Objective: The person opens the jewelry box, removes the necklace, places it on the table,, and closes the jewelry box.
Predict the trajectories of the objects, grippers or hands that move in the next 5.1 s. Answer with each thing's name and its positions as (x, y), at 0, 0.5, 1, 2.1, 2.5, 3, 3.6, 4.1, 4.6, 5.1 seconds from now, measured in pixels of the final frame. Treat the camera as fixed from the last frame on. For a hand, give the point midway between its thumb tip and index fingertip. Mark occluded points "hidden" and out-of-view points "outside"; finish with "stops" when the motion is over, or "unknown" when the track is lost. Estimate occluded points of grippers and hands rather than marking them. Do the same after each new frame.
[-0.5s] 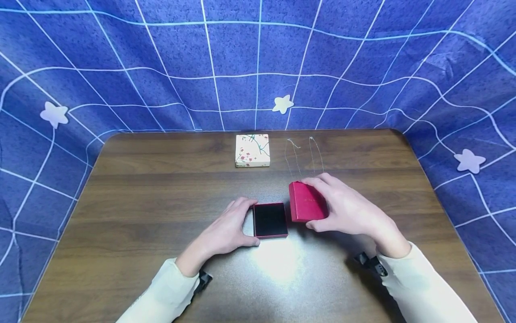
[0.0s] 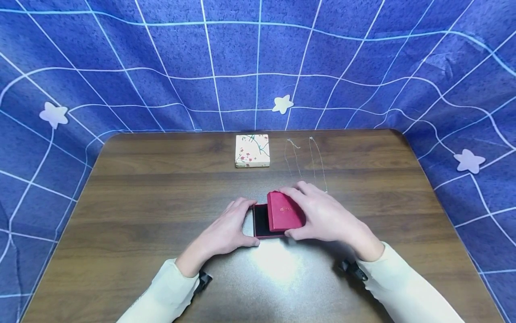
red jewelry box lid with gold lettering: (285, 211) (273, 215) (269, 217) stops
right hand: (278, 212) (266, 217) (262, 218) (263, 220) (263, 220) (263, 221) (267, 221) (273, 221) stops

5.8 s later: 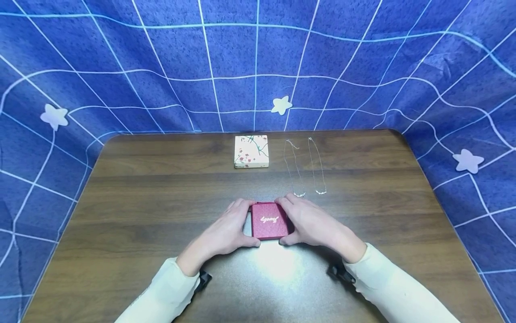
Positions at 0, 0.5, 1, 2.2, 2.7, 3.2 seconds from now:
red jewelry box lid with gold lettering: (269, 220) (269, 220) (264, 216) (257, 198) (257, 198) hidden
red jewelry box base with black lining: (269, 223) (269, 223) (264, 220) (257, 201) (257, 201) hidden
left hand: (252, 223) (252, 222) (247, 218) (241, 200) (241, 199) unknown
right hand: (272, 223) (272, 223) (267, 218) (261, 200) (260, 198) unknown

